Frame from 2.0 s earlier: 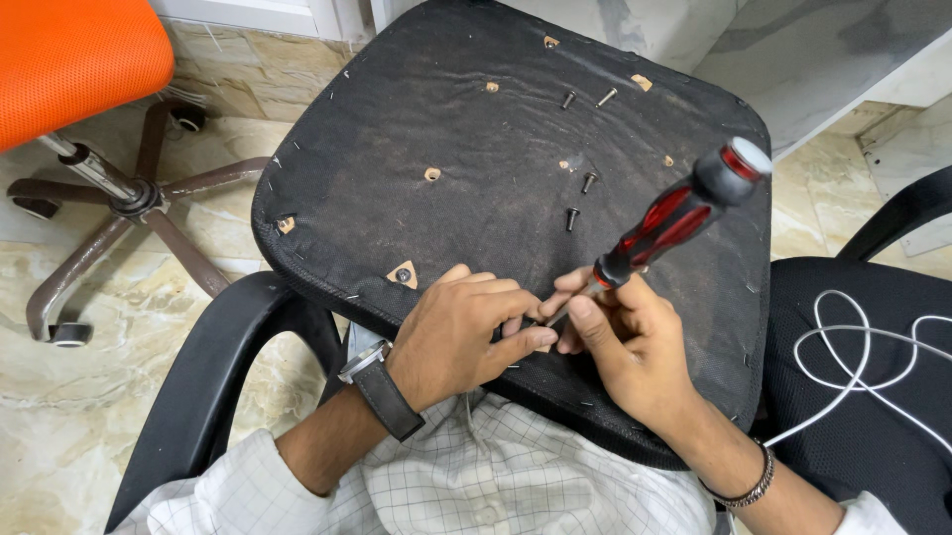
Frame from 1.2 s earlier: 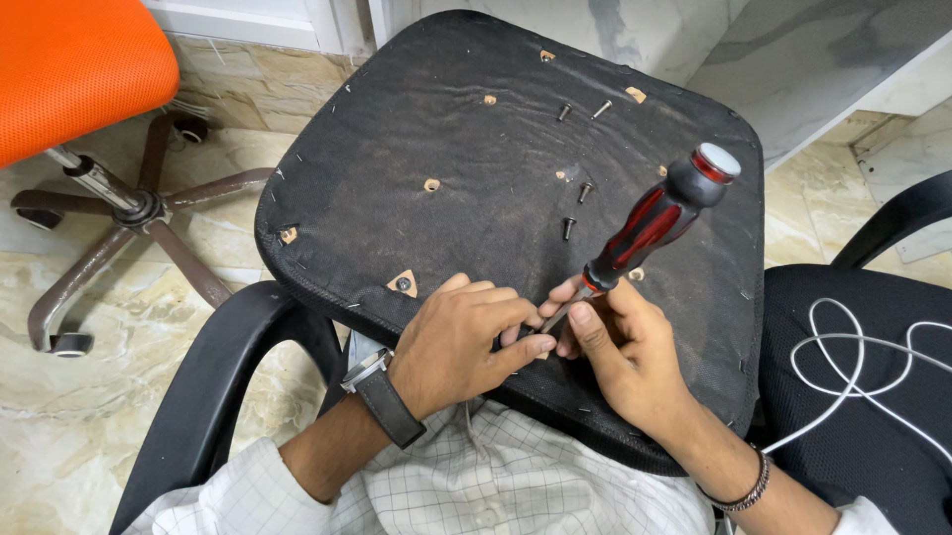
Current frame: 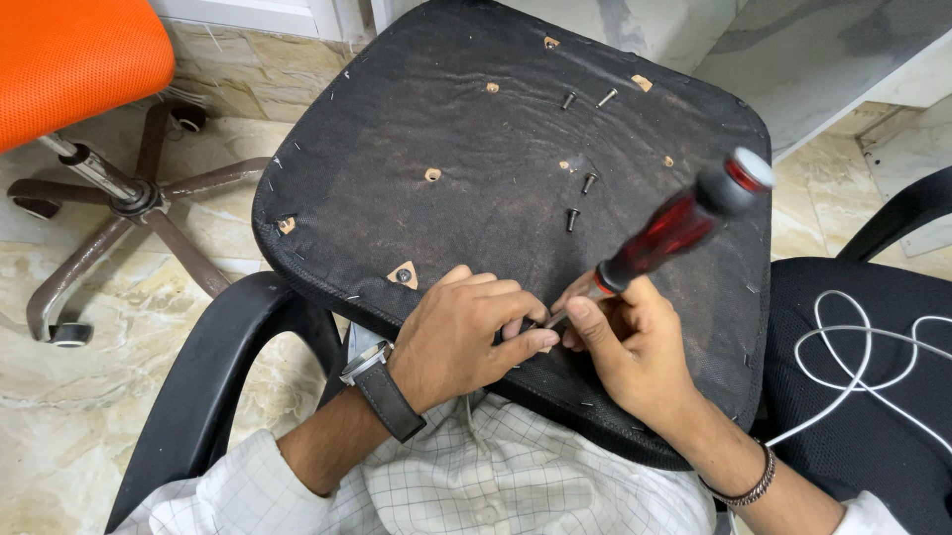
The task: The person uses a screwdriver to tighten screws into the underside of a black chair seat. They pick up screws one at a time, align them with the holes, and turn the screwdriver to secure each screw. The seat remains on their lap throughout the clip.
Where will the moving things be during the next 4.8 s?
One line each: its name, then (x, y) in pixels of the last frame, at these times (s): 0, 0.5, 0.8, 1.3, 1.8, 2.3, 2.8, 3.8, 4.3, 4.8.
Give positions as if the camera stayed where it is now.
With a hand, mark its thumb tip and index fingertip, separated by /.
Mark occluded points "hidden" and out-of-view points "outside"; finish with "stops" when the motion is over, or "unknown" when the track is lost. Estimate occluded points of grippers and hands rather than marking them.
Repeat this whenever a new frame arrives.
left hand: (553, 344)/(535, 327) (553, 344)/(531, 328) (555, 346)/(535, 327) (555, 343)/(529, 330) (553, 343)/(528, 333) (552, 345)/(528, 333) (549, 345)/(523, 335) (548, 343)/(525, 333) (549, 345)/(518, 338) (551, 345)/(531, 329)
right hand: (575, 301)/(569, 299) (577, 301)/(557, 303) (566, 310)/(562, 316) (570, 302)/(552, 309) (571, 301)/(552, 301) (557, 313)/(560, 305) (559, 314)/(555, 307) (563, 312)/(549, 292) (559, 319)/(551, 308) (579, 296)/(549, 294)

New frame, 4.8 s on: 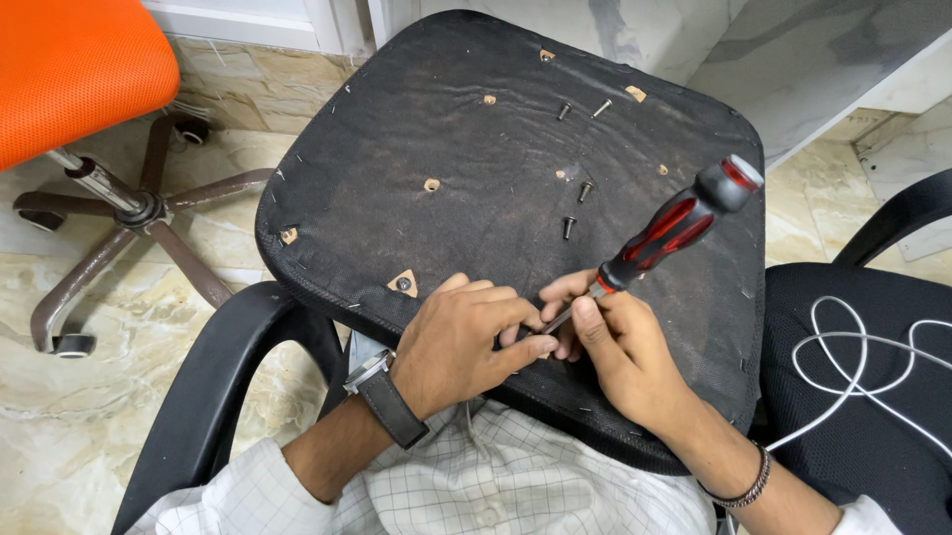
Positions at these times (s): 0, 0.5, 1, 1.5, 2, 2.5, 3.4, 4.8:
right hand: (576, 301)/(546, 299) (563, 310)/(560, 313) (572, 305)/(562, 306) (568, 311)/(556, 308) (567, 312)/(556, 306) (565, 314)/(556, 309) (565, 309)/(548, 299) (571, 310)/(549, 309)

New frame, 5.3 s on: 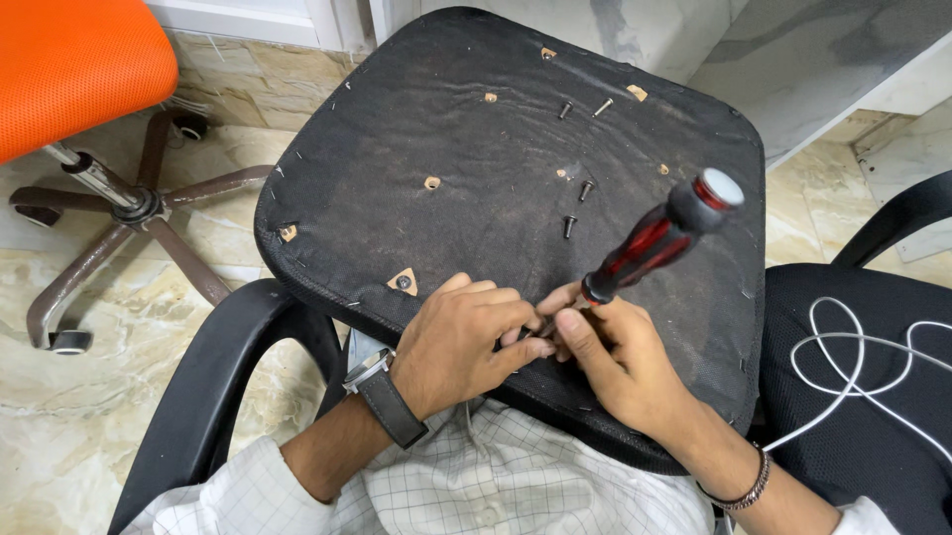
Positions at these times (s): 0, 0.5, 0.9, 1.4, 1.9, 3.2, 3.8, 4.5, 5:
right hand: (563, 317)/(545, 318) (559, 317)/(554, 318) (566, 302)/(555, 306) (569, 307)/(555, 309) (567, 303)/(553, 302) (571, 310)/(556, 296) (571, 308)/(557, 301) (579, 309)/(553, 304) (560, 318)/(562, 314)

